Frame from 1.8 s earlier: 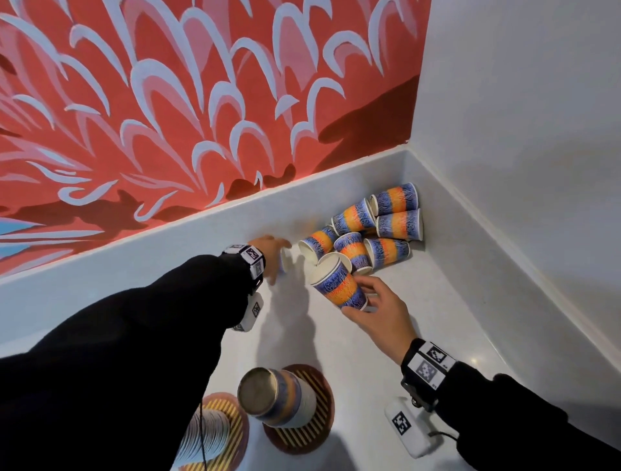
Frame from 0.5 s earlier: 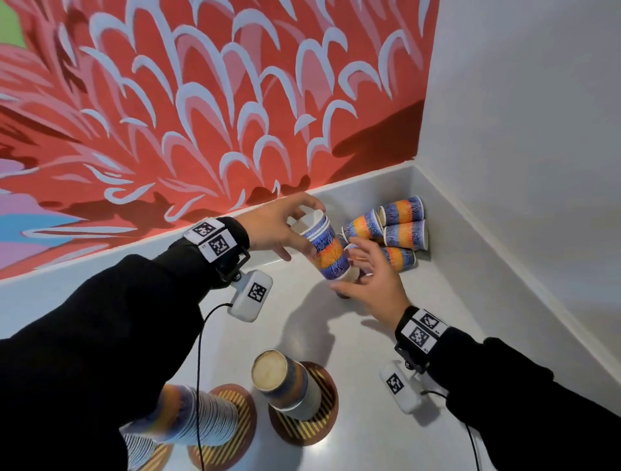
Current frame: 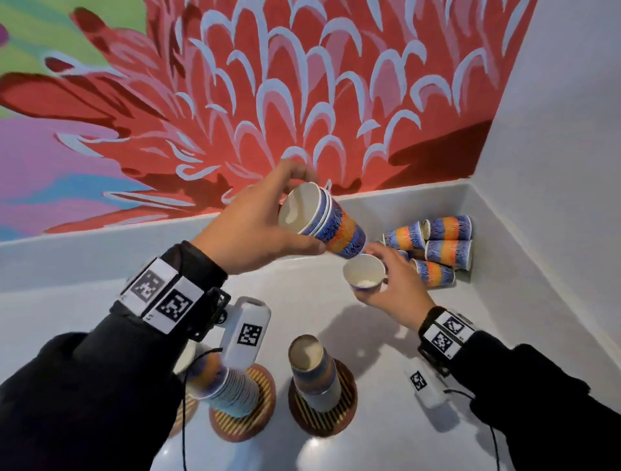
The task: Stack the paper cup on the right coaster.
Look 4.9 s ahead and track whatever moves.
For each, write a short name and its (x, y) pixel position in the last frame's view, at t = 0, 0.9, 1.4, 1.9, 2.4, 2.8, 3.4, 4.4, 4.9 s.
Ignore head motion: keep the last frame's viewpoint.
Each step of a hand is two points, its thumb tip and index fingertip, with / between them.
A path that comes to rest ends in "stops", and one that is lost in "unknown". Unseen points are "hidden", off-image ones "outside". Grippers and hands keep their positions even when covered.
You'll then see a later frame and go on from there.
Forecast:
blue and orange paper cup: (333, 226) (290, 339) hidden hidden hidden hidden hidden hidden hidden
blue and orange paper cup: (312, 213) (280, 344) hidden hidden hidden hidden hidden hidden hidden
blue and orange paper cup: (367, 273) (321, 319) (308, 358) (308, 358) (308, 358) (308, 358) (308, 358) hidden hidden
blue and orange paper cup: (367, 254) (367, 254) (367, 254) (367, 254) (366, 257) (370, 257) (354, 223) (327, 305) hidden
blue and orange paper cup: hidden hidden (342, 291) (342, 291) (395, 271) (386, 277) (367, 282) (293, 374) hidden
left hand: (328, 249)/(316, 183) (313, 381)/(293, 312) (296, 396)/(280, 311) (307, 214)/(306, 167) (370, 240)/(360, 229) (375, 259)/(375, 250) (352, 240)/(348, 224) (298, 368)/(278, 285) (395, 245)/(378, 183)
right hand: (354, 292)/(363, 248) (322, 361)/(336, 278) (324, 340)/(323, 315) (358, 275)/(358, 252) (404, 274)/(384, 266) (396, 295)/(379, 279) (364, 273)/(372, 260) (306, 372)/(331, 322) (444, 317)/(458, 306)

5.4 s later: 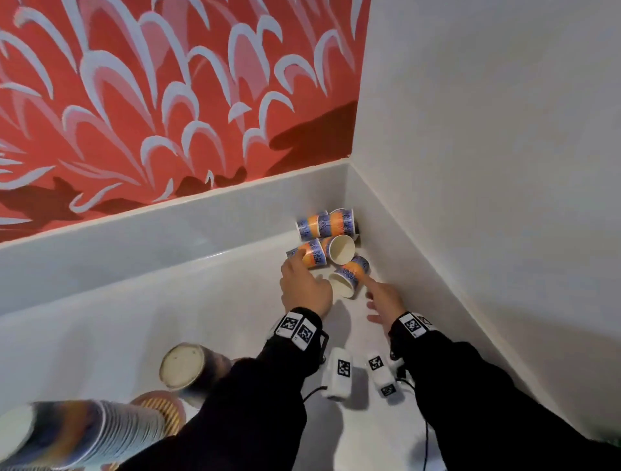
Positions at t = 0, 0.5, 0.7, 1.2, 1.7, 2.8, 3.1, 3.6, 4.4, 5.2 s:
blue and orange paper cup: (349, 276) (348, 285) (358, 300) (366, 325) (377, 313) outside outside hidden hidden (1, 430)
blue and orange paper cup: (309, 254) (312, 266) (309, 281) (322, 306) (365, 236) (241, 330) (190, 369) stops
blue and orange paper cup: (337, 223) (337, 223) (337, 223) (337, 223) (337, 223) (337, 223) (337, 223) (337, 223) hidden (338, 292)
blue and orange paper cup: (340, 249) (340, 249) (340, 249) (340, 249) (340, 249) (340, 249) (340, 249) (340, 249) (340, 249) (367, 287)
left hand: (324, 278)/(306, 251) (316, 269)/(306, 255) (318, 281)/(302, 268) (332, 323)/(305, 315) (358, 297)/(331, 256) outside outside outside (310, 249)/(300, 229) (338, 304)/(309, 272)
right hand: (357, 268)/(361, 290) (340, 284)/(355, 276) (347, 301)/(359, 288) (358, 325)/(365, 314) (365, 313)/(373, 299) outside/(2, 349) outside (98, 363)/(106, 320) (353, 273)/(368, 257) (356, 298)/(364, 282)

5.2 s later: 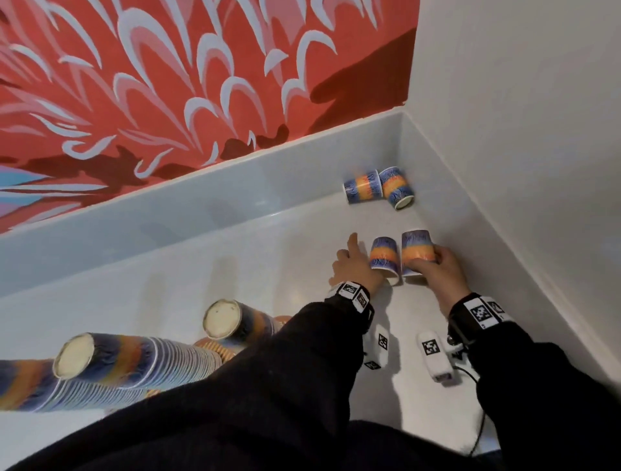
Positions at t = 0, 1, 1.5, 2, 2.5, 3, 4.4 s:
blue and orange paper cup: (384, 258) (161, 251) (186, 350) hidden hidden hidden hidden
blue and orange paper cup: (417, 254) (323, 171) (231, 245) (232, 324) stops
blue and orange paper cup: (396, 187) (396, 187) (396, 187) (396, 187) (395, 186) (395, 184) (414, 179)
left hand: (384, 271)/(354, 237) (195, 267)/(143, 188) (182, 339)/(155, 249) (127, 262)/(101, 216) (402, 49)/outside (364, 204)/(349, 186) (382, 204)/(354, 201)
right hand: (405, 265)/(415, 250) (306, 202)/(321, 159) (194, 298)/(228, 234) (226, 317)/(250, 262) (376, 121)/(393, 103) (388, 200)/(406, 184) (423, 201)/(439, 182)

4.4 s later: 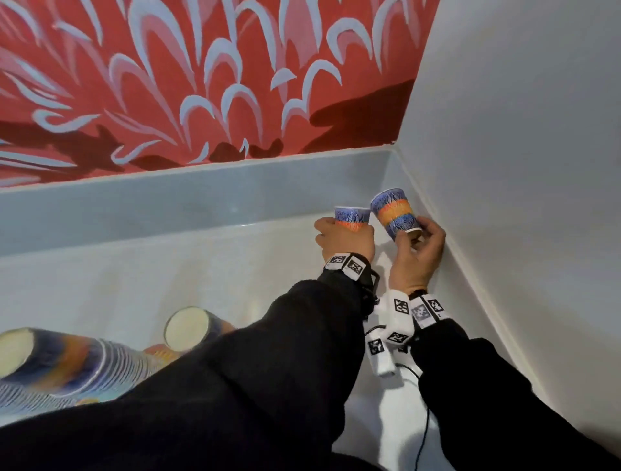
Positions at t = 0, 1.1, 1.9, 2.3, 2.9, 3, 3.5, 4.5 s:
blue and orange paper cup: (351, 221) outside outside outside (20, 369) stops
blue and orange paper cup: (396, 214) (116, 342) (94, 378) stops
left hand: (363, 232)/(337, 225) outside outside outside outside outside (110, 412)/(123, 389) (138, 370)/(144, 349)
right hand: (402, 236)/(418, 221) (165, 307)/(172, 260) (36, 344)/(83, 284) outside outside outside (182, 414)/(179, 375) (186, 364)/(191, 337)

